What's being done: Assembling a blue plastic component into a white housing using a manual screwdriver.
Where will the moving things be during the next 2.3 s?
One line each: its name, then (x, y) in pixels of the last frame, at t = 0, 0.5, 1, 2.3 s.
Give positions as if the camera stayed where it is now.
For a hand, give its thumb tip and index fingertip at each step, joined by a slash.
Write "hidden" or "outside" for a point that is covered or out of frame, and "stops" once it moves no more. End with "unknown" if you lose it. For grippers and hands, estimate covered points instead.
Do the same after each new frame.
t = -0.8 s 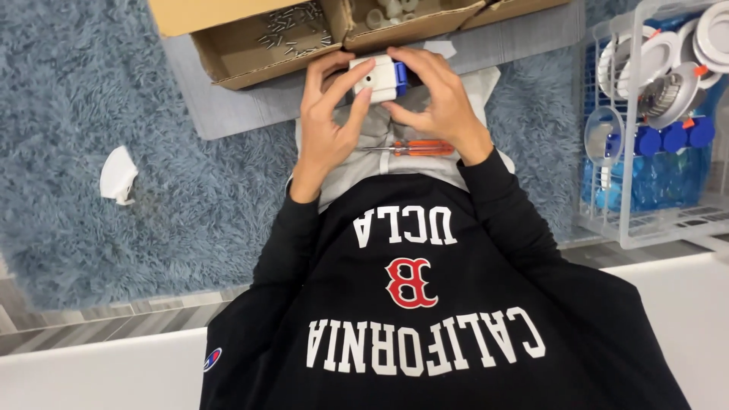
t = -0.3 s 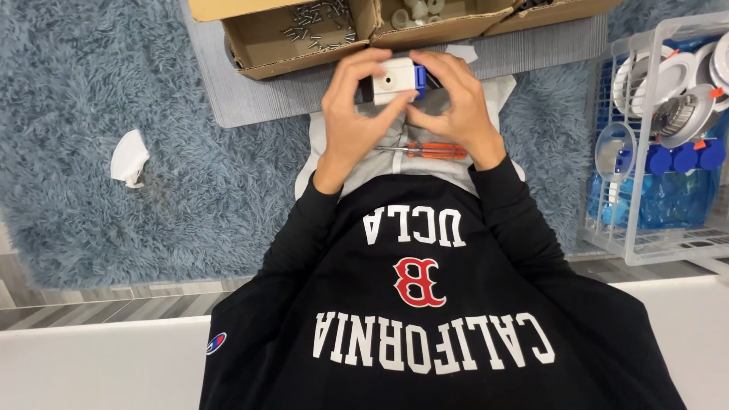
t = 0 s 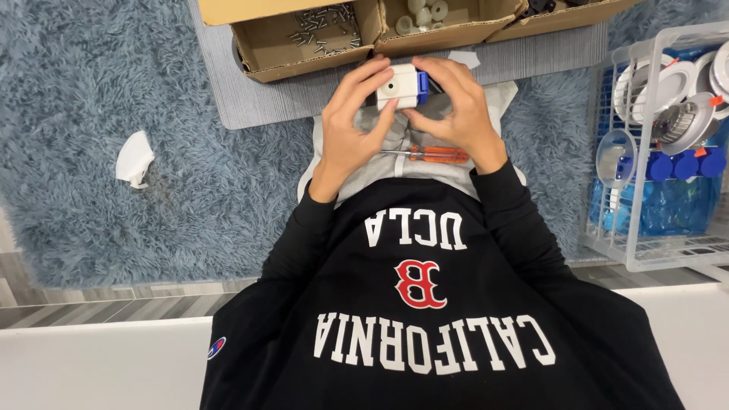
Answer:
small white plastic bushing: (391, 87) (390, 85) (391, 84) (349, 49)
left hand: (396, 103)/(394, 74) (397, 99)/(389, 75) (399, 96)/(385, 77) (329, 53)/(357, 37)

